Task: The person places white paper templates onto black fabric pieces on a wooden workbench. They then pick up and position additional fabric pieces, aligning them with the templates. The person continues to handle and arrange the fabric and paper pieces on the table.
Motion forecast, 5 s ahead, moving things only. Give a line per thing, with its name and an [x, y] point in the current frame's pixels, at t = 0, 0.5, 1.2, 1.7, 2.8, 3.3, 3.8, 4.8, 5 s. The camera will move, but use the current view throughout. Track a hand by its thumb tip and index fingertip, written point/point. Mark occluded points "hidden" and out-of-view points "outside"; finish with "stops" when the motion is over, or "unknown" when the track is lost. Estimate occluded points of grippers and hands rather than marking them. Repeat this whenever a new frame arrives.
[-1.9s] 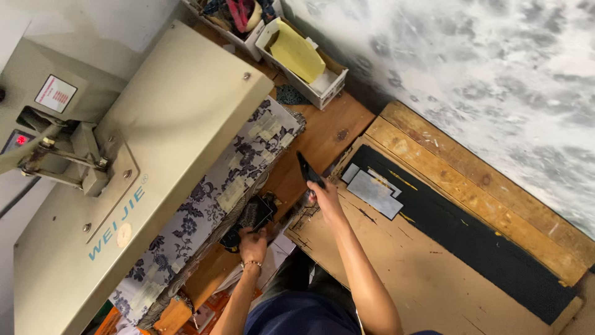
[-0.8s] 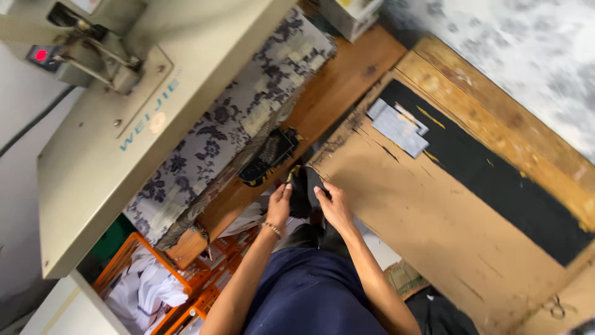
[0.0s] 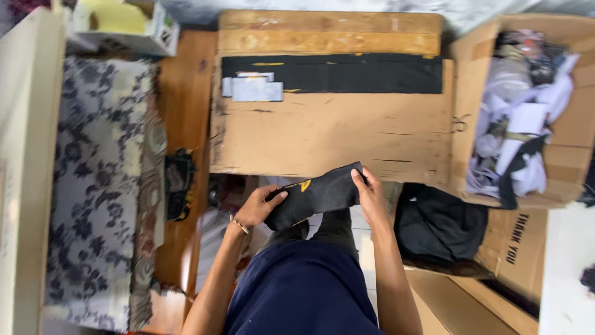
black fabric cuff piece with yellow mark: [316, 195] [388, 169] [431, 120] [405, 110] [369, 140] [320, 143] [318, 110] [326, 99] [326, 99]
black fabric cuff piece with yellow mark: [316, 195] [395, 167] [447, 121] [406, 131] [317, 145] [317, 145] [317, 145] [317, 145] [287, 102]
left hand: [285, 194]/[285, 197] [368, 184]/[360, 165] [423, 114]/[418, 126] [380, 105]/[386, 119] [383, 139]/[371, 131] [287, 125]/[283, 121] [281, 110]/[278, 107] [289, 110]/[284, 105] [304, 143]/[297, 130]
right hand: [353, 171]/[348, 170] [420, 149]/[417, 150] [453, 104]/[461, 94] [448, 101]/[450, 99] [376, 118]/[375, 117] [341, 155]/[335, 151] [338, 103]/[340, 103] [333, 133]/[343, 127] [334, 141]/[339, 140]

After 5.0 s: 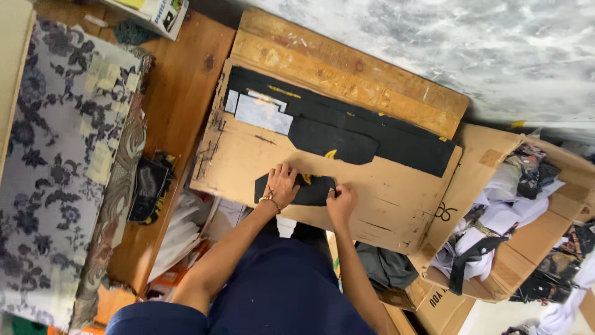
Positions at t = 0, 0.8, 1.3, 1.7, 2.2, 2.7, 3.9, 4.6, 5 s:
black fabric cuff piece with yellow mark: [333, 141] [333, 141] [333, 141] [333, 141] [333, 141] [341, 137] [347, 136] [335, 138] [335, 138]
black fabric cuff piece with yellow mark: [299, 190] [376, 203] [337, 204] [332, 192] [330, 185] [319, 190] stops
left hand: [299, 189]/[296, 172] [364, 194]/[360, 179] [309, 198]/[306, 193] [304, 194]/[295, 181] [302, 167]/[293, 154] [304, 129]/[302, 123] [307, 122]/[303, 114] [322, 163]/[314, 148] [227, 178]/[210, 171]
right hand: [330, 191]/[336, 191] [359, 224]/[357, 213] [370, 213]/[370, 207] [367, 203]/[368, 199] [370, 183]/[377, 173] [374, 145]/[384, 139] [385, 146]/[391, 138] [359, 168]/[365, 158] [333, 193]/[339, 180]

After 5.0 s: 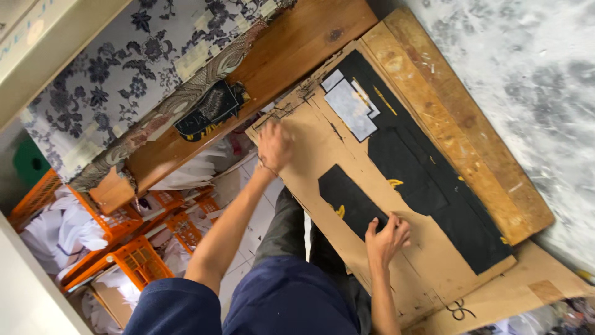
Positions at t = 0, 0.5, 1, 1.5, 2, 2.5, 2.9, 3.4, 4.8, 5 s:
stack of white paper templates: hidden hidden hidden [269, 34] [269, 38] [272, 40] [281, 40] [280, 41] [287, 32] [286, 31]
left hand: [294, 140]/[285, 124] [276, 33]/[260, 31] [251, 27]/[248, 52] [277, 46]/[252, 29] [282, 49]/[247, 37] [281, 46]/[253, 37] [290, 34]/[257, 28] [275, 22]/[262, 36] [278, 51]/[280, 44] [278, 53]/[281, 46]
right hand: [376, 221]/[390, 214] [375, 202]/[389, 202] [374, 200]/[383, 205] [379, 201]/[393, 203] [389, 185]/[407, 185] [393, 172]/[413, 170] [408, 185]/[426, 186] [372, 205]/[393, 206] [314, 98]/[322, 93] [286, 46]/[293, 52]

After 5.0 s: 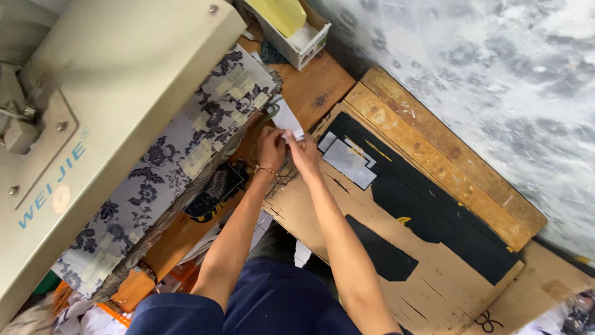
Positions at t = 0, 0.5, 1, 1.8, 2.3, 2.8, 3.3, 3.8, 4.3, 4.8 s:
white paper template strip: [289, 122] [287, 123] [292, 142] [352, 222] [379, 263] outside outside outside outside outside
stack of white paper templates: [285, 117] [284, 118] [294, 123] [309, 127] stops
left hand: [282, 138]/[283, 132] [281, 121]/[267, 117] [290, 100]/[279, 108] [341, 196]/[343, 194] [336, 226]/[333, 229] [326, 283]/[320, 287] outside outside outside outside
right hand: [290, 136]/[295, 135] [291, 133]/[294, 131] [294, 155]/[294, 155] [372, 256]/[368, 260] [424, 295]/[416, 299] outside outside outside outside outside

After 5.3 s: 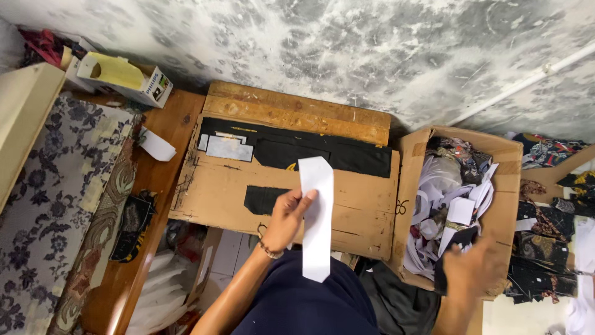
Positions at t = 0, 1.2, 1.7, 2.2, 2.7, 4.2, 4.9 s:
white paper template strip: [317, 218] [298, 195] [300, 195] [339, 227] [343, 222] [295, 200] [286, 174]
left hand: [314, 195]/[320, 201] [312, 219]/[314, 218] [317, 216]/[320, 216] [325, 252]/[338, 249] [310, 242]/[310, 240] [250, 197]/[252, 201] [254, 168]/[252, 170]
right hand: [453, 243]/[473, 234] [319, 226]/[319, 218] [398, 213]/[399, 212] [355, 212]/[337, 204] [366, 204]/[362, 203] [332, 196]/[336, 195] [317, 181]/[321, 178]

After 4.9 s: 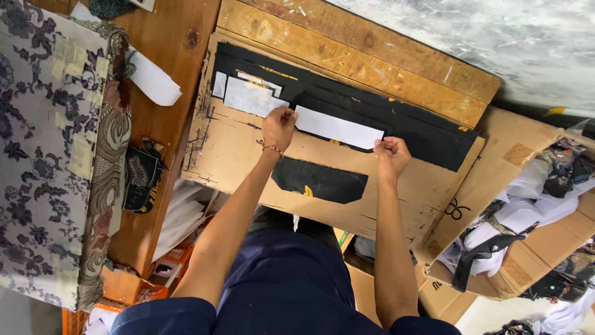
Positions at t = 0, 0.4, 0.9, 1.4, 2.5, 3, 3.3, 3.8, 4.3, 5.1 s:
white paper template strip: [338, 128] [338, 126] [338, 125] [338, 124] [333, 128] [340, 130] [342, 130] [343, 130] [344, 133] [351, 134]
left hand: [296, 114]/[292, 115] [296, 113]/[292, 114] [298, 112]/[292, 114] [298, 111]/[292, 115] [316, 150]/[319, 132] [322, 153]/[325, 133] [322, 155]/[328, 132] [326, 158]/[331, 134] [327, 158]/[328, 133] [327, 192]/[324, 170]
right hand: [376, 141]/[382, 140] [375, 141]/[383, 139] [375, 140]/[382, 138] [374, 139]/[383, 137] [353, 149]/[361, 137] [364, 157]/[369, 144] [366, 159]/[372, 144] [364, 159]/[372, 144] [370, 163]/[378, 146] [359, 197]/[368, 188]

